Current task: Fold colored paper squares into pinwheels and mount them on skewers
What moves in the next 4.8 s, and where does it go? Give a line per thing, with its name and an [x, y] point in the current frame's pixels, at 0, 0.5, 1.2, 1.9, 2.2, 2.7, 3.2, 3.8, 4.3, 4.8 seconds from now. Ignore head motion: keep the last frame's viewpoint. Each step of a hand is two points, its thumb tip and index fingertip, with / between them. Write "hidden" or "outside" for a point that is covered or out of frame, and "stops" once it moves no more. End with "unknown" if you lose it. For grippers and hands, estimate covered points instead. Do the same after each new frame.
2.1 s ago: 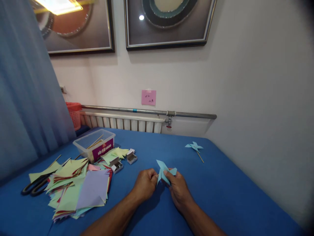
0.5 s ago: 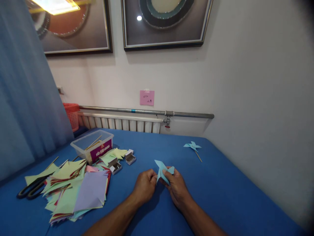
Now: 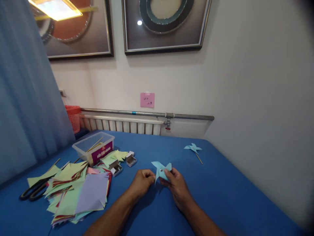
light blue paper pinwheel: [161, 170] [154, 158] [155, 158] [150, 156] [155, 155] [178, 144] stops
wooden skewer: hidden [152, 177] [155, 176] [153, 173] [159, 171] [181, 152] stops
left hand: [157, 177]/[155, 180] [154, 168]/[153, 170] [159, 172]/[153, 177] [156, 169]/[151, 175] [157, 170]/[153, 175] [157, 178]/[155, 182] [157, 178]/[156, 182] [156, 187]/[157, 193] [92, 202]/[97, 189] [92, 197]/[97, 194]
right hand: [163, 168]/[163, 170] [150, 181]/[152, 184] [153, 181]/[154, 186] [156, 180]/[156, 185] [163, 176]/[162, 181] [185, 156]/[184, 159] [180, 154]/[182, 156] [153, 177]/[155, 188] [147, 184]/[152, 195] [149, 185]/[153, 195]

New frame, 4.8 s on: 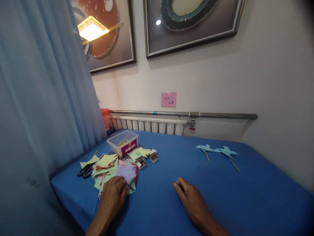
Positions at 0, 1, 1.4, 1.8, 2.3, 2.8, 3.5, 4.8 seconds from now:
purple paper square: [126, 174] [139, 166] [186, 170] [187, 172] [182, 172] [181, 173] [186, 176] [190, 177]
left hand: [125, 184]/[128, 182] [140, 162]/[140, 163] [178, 172]/[182, 175] [177, 160]/[175, 162] [177, 165]/[173, 168] [179, 165]/[175, 168] [179, 167]/[176, 170] [183, 174]/[185, 177]
right hand: [174, 182]/[179, 193] [172, 180]/[176, 191] [191, 167]/[178, 169] [189, 168]/[183, 168] [186, 169]/[180, 174] [184, 171]/[179, 170] [185, 171]/[180, 172] [185, 172]/[181, 173]

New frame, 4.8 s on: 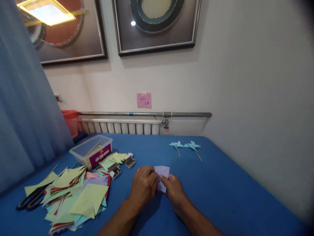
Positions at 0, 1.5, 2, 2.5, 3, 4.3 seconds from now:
left hand: [156, 175]/[158, 177] [152, 172]/[156, 175] [153, 173]/[156, 177] [156, 174]/[154, 173] [156, 174]/[155, 174] [158, 174]/[152, 178]

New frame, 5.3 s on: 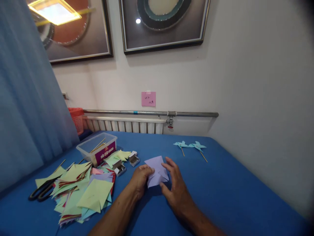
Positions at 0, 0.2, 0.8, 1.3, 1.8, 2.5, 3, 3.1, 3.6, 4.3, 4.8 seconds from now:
purple paper square: [156, 171] [155, 170] [155, 168] [157, 168] [158, 169] [159, 170] [163, 175] [163, 175] [160, 177] [160, 180] [161, 182]
left hand: [156, 169]/[150, 172] [156, 169]/[151, 171] [156, 167]/[151, 172] [159, 170]/[155, 172] [161, 170]/[156, 174] [161, 171]/[155, 175] [163, 174]/[157, 178] [163, 174]/[157, 178] [161, 175]/[156, 177] [158, 177]/[157, 177] [160, 181]/[160, 180]
right hand: [164, 181]/[161, 164] [160, 184]/[154, 177] [162, 176]/[158, 178] [162, 174]/[162, 178] [163, 173]/[164, 181] [164, 169]/[165, 167] [169, 165]/[166, 163] [168, 166]/[167, 165] [166, 171]/[163, 172] [165, 174]/[157, 175] [163, 179]/[160, 177]

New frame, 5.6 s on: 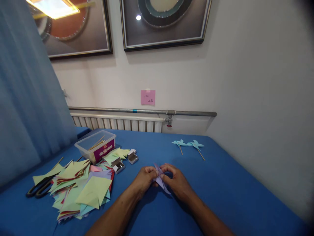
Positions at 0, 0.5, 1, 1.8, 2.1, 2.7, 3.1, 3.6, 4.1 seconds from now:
purple paper square: [160, 178] [162, 177] [156, 171] [159, 175] [159, 174] [162, 173] [162, 172] [158, 176] [160, 175]
left hand: [162, 171]/[159, 177] [162, 173]/[157, 176] [155, 169]/[151, 171] [159, 171]/[154, 174] [162, 172]/[156, 174] [163, 171]/[158, 176] [164, 171]/[159, 176] [157, 174]/[154, 176] [160, 171]/[155, 175]
right hand: [162, 173]/[160, 175] [163, 172]/[161, 165] [164, 175]/[156, 171] [163, 174]/[160, 177] [161, 173]/[159, 171] [162, 172]/[163, 160] [162, 172]/[164, 160] [165, 171]/[167, 177] [160, 173]/[162, 162]

